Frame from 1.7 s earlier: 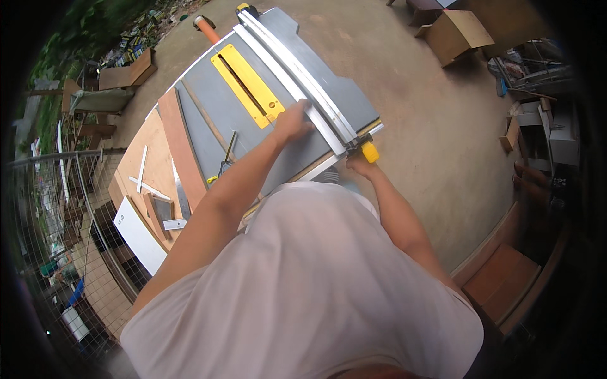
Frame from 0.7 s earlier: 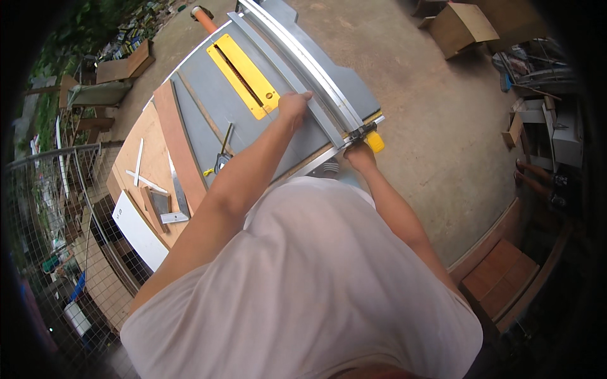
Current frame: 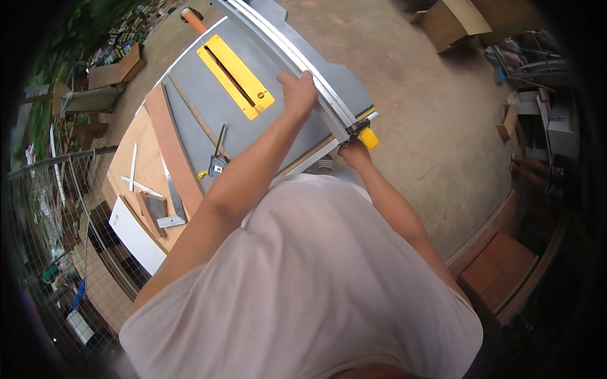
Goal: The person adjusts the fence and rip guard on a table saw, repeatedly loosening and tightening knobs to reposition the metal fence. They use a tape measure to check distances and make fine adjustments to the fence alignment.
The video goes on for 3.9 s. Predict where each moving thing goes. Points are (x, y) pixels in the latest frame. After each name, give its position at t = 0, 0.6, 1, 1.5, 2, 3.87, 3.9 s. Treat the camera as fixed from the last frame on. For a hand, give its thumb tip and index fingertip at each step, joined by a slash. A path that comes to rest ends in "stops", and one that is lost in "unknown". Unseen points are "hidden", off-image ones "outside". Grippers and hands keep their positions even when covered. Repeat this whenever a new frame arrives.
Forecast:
narrow metal flip-over rip guard: (289, 69) (269, 79) (285, 78) (292, 80) (274, 76) (284, 64) (285, 63)
left hand: (307, 75)/(293, 76) (290, 91)/(284, 86) (300, 98)/(278, 87) (305, 111)/(310, 97) (297, 108)/(302, 105) (309, 89)/(302, 82) (305, 86)/(296, 81)
right hand: (340, 150)/(346, 143) (340, 150)/(346, 143) (340, 151)/(346, 142) (342, 149)/(346, 144) (341, 150)/(345, 147) (343, 154)/(345, 156) (343, 155)/(345, 156)

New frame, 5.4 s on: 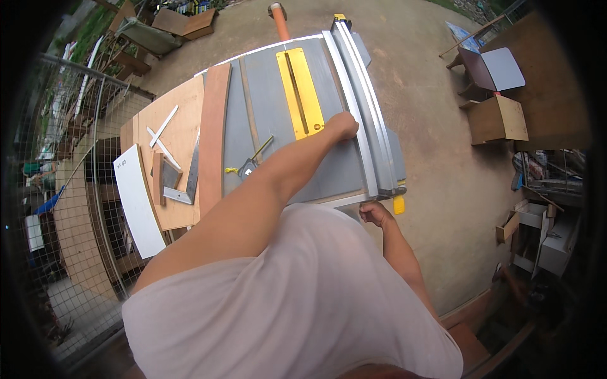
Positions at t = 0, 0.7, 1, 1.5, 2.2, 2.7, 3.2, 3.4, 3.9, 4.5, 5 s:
aluminium rip fence with yellow latches: (371, 99) (372, 117) (375, 121) (370, 115) (363, 105) (365, 104) (359, 106) stops
narrow metal flip-over rip guard: (354, 106) (354, 119) (357, 122) (354, 118) (344, 112) stops
black and yellow tape measure: (248, 170) (248, 170) (248, 170) (248, 170) (248, 170) (248, 170) (248, 170) (248, 170) (254, 170) (286, 144) (294, 128)
left hand: (349, 131)/(348, 134) (355, 125)/(346, 130) (356, 126)/(345, 129) (357, 132)/(348, 124) (378, 154)/(376, 154) (379, 156)/(377, 156) (367, 158)/(380, 146) (290, 168)/(280, 141) (264, 182)/(246, 160) (287, 152)/(286, 138) (296, 137)/(293, 125)
right hand: (362, 208)/(364, 211) (358, 209)/(361, 210) (359, 211)/(362, 213) (360, 209)/(363, 210) (365, 202)/(371, 202) (361, 206)/(361, 207) (364, 202)/(372, 200) (362, 204)/(364, 204) (365, 202)/(370, 200) (361, 205)/(364, 203) (360, 203)/(362, 199)

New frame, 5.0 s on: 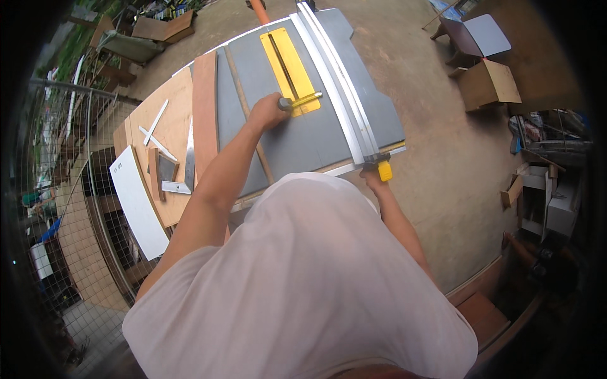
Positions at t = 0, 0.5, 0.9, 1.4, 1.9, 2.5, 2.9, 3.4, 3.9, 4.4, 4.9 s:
aluminium rip fence with yellow latches: (346, 74) (346, 74) (346, 74) (346, 74) (346, 74) (346, 74) (346, 74) (346, 74) (346, 74) (335, 68) (336, 83)
black and yellow tape measure: (285, 103) (286, 94) (284, 94) (284, 92) (275, 96) (246, 126) stops
left hand: (287, 111)/(283, 101) (289, 100)/(282, 94) (289, 101)/(282, 94) (288, 99)/(281, 90) (278, 106)/(273, 95) (253, 133)/(243, 121) (241, 118)/(223, 111) (250, 113)/(239, 104) (287, 7)/(279, 11) (306, 3)/(309, 2) (299, 2)/(296, 4)
right hand: (360, 174)/(362, 170) (361, 176)/(364, 176) (360, 175)/(362, 176) (361, 175)/(360, 175) (359, 175)/(360, 173) (360, 175)/(362, 176) (358, 176)/(363, 172) (358, 175)/(355, 178) (392, 179)/(388, 173) (393, 182)/(387, 182) (391, 177)/(385, 178)

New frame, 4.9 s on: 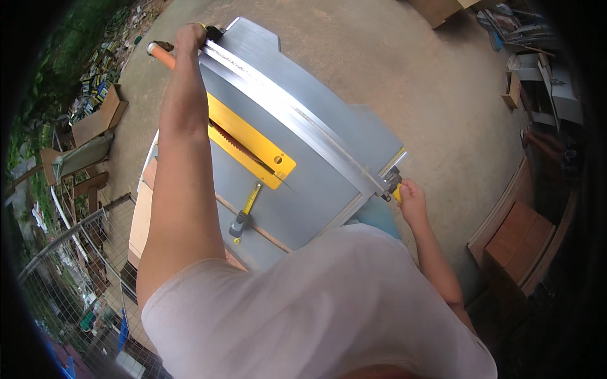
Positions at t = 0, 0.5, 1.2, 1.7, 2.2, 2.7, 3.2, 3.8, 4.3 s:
aluminium rip fence with yellow latches: (296, 110) (318, 129) (309, 126) stops
black and yellow tape measure: (239, 224) (239, 224) (239, 224) (239, 224) (239, 224) (239, 224) (239, 224) (239, 215) (242, 198)
long reddish-brown wood strip: (151, 172) (151, 172) (151, 172) (195, 221) (202, 228) (209, 242) (206, 251) (213, 264) (213, 264)
left hand: (196, 32)/(196, 34) (294, 69)/(280, 43) (271, 264)/(254, 255) (252, 264)/(227, 260) (251, 264)/(226, 262) (256, 278)/(230, 278) (249, 267)/(220, 271) (249, 214)/(233, 206) (253, 201)/(240, 192)
right hand: (401, 184)/(395, 186) (394, 181)/(395, 184) (364, 189)/(362, 187) (366, 184)/(367, 180) (369, 173)/(372, 168) (367, 182)/(368, 175) (368, 179)/(369, 174) (371, 185)/(373, 182) (372, 186)/(374, 183)

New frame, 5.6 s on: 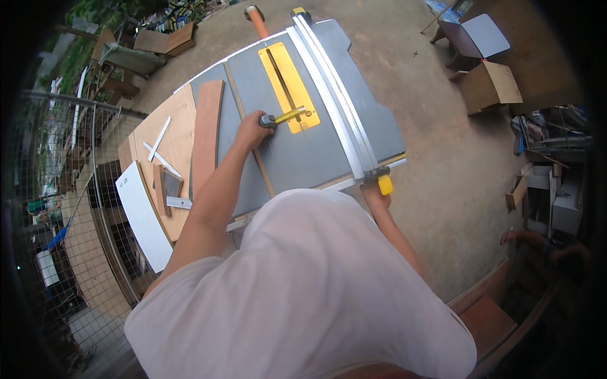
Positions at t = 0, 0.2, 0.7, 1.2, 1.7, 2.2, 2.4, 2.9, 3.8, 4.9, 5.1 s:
aluminium rip fence with yellow latches: (343, 91) (343, 91) (343, 91) (343, 91) (343, 91) (343, 91) (343, 91) (343, 91) (330, 86) (334, 96) (334, 99)
black and yellow tape measure: (267, 120) (253, 132) stops
left hand: (271, 131)/(266, 118) (258, 144)/(248, 126) (332, 158)/(312, 140) (345, 177)/(346, 188) (365, 166)/(367, 175) (363, 212)/(353, 208) (351, 209)/(345, 208) (353, 225)/(353, 222) (373, 230)/(376, 228) (367, 216)/(375, 204) (369, 208)/(379, 202)
right hand: (364, 185)/(371, 179) (362, 188)/(365, 182) (360, 191)/(361, 191) (450, 194)/(449, 196) (459, 146)/(459, 144) (449, 89)/(447, 89) (425, 48)/(424, 49) (346, 19)/(344, 23) (288, 21)/(295, 22) stops

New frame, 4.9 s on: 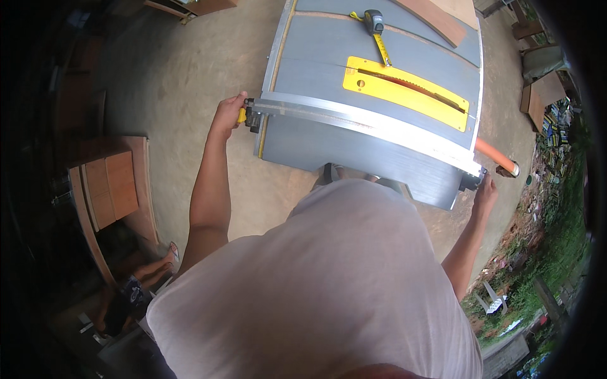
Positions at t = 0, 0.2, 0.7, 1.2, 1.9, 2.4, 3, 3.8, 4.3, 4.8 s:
aluminium rip fence with yellow latches: (368, 125) (366, 127) (367, 126) (367, 124) (368, 125) (383, 131) (376, 127) (363, 122) (363, 122) (366, 131)
left hand: (235, 92)/(243, 107) (242, 99)/(243, 113) (242, 95)/(247, 107) (248, 96)/(254, 107) (254, 91)/(266, 99) (246, 95)/(249, 104) (245, 98)/(249, 102) (241, 167)/(243, 173) (251, 91)/(266, 99) (251, 102)/(260, 93)
right hand: (488, 174)/(480, 180) (488, 174)/(480, 178) (486, 171)/(480, 175) (482, 172)/(477, 169) (479, 168)/(471, 159) (471, 164)/(466, 165) (472, 164)/(466, 165) (421, 244)/(417, 247) (503, 183)/(487, 175) (488, 180)/(479, 166)

